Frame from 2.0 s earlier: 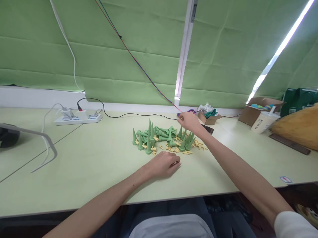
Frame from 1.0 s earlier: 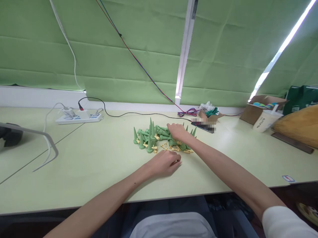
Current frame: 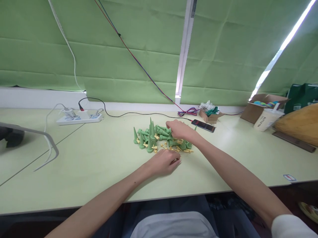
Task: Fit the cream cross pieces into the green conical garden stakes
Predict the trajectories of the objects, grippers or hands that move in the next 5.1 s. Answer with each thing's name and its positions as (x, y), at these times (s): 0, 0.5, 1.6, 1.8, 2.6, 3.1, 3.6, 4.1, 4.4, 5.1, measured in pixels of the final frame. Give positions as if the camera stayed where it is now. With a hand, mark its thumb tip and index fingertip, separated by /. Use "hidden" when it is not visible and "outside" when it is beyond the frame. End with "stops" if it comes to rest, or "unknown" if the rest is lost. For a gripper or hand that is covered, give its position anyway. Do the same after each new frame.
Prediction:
green conical garden stake: (170, 133) (172, 135) (174, 136) (173, 133) (183, 152) (177, 148) stops
left hand: (179, 160)/(174, 166) (172, 140)/(172, 148) (172, 140)/(171, 137) (170, 137)/(169, 135) (182, 157)/(179, 158) (175, 152)/(175, 153) (175, 151)/(175, 150) (176, 150)/(176, 149) stops
right hand: (176, 131)/(170, 129) (178, 132)/(172, 130) (175, 154)/(176, 156) (170, 146)/(171, 148) (186, 153)/(183, 155) (192, 153)/(189, 149) (189, 152)/(187, 152) (189, 153)/(188, 153) (187, 153)/(188, 152) (185, 153)/(185, 153)

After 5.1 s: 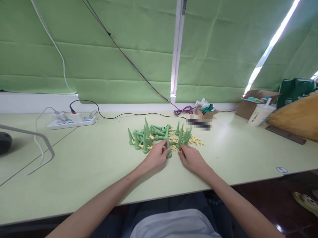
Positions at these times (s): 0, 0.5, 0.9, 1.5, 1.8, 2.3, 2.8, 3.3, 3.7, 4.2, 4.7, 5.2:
cream cross piece: (178, 149) (176, 148) (181, 144) (175, 145) (173, 148) stops
right hand: (181, 152)/(180, 152) (180, 150)/(178, 150) (183, 146)/(180, 145) (178, 148)/(176, 146) (177, 148)/(175, 151) (179, 146)/(176, 150) (178, 147)/(175, 151) (176, 150)/(175, 152) (177, 148)/(177, 151) (177, 148)/(177, 151) (176, 150)/(177, 154) (176, 150)/(177, 154)

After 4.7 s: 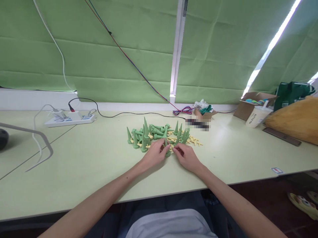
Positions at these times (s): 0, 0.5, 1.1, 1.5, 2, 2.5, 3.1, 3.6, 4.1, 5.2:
cream cross piece: (171, 149) (172, 148) (173, 147) (174, 147) (171, 141) (169, 142) (171, 140) (172, 139) (174, 139) hidden
left hand: (170, 145)/(169, 148) (171, 146)/(171, 149) (173, 148)/(174, 149) (169, 154)/(177, 151) (166, 138)/(162, 137) (165, 137)/(167, 137) (166, 140)/(168, 137) (166, 139)/(168, 134) (170, 143)/(167, 147) (167, 145)/(170, 141)
right hand: (174, 149)/(175, 153) (174, 150)/(175, 154) (175, 148)/(176, 155) (175, 148)/(178, 155) (174, 142)/(173, 147) (172, 143)/(169, 147) (173, 141)/(173, 146) (174, 140)/(173, 146) (177, 138)/(175, 142) (174, 139)/(177, 148)

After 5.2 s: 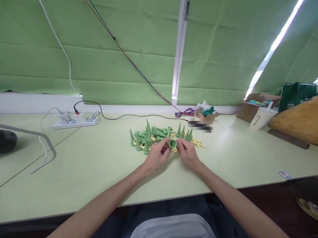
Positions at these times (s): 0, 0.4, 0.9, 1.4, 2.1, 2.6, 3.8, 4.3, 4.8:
left hand: (171, 148)/(173, 144) (171, 151)/(175, 142) (169, 141)/(171, 146) (172, 141)/(172, 150) (173, 149)/(172, 152) (172, 147)/(174, 147) (172, 143)/(169, 154) (175, 146)/(170, 152) (175, 149)/(169, 153)

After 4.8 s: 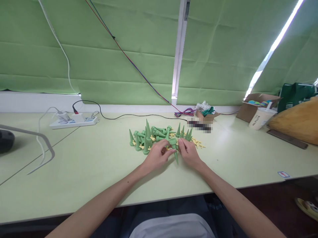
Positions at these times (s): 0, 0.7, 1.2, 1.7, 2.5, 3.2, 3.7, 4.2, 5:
left hand: (175, 149)/(169, 153) (174, 148)/(169, 153) (170, 140)/(174, 152) (169, 139)/(173, 154) (174, 146)/(170, 153) (174, 148)/(171, 148) (174, 148)/(171, 149) (173, 147)/(173, 147) (172, 142)/(173, 152)

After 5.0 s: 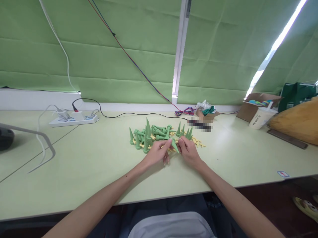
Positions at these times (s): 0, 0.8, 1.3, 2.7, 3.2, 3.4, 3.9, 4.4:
left hand: (172, 141)/(173, 151) (174, 147)/(174, 141) (171, 140)/(169, 140) (176, 149)/(171, 149) (176, 150)/(173, 142) (176, 150)/(174, 142) (177, 150)/(175, 142) (175, 149)/(176, 144)

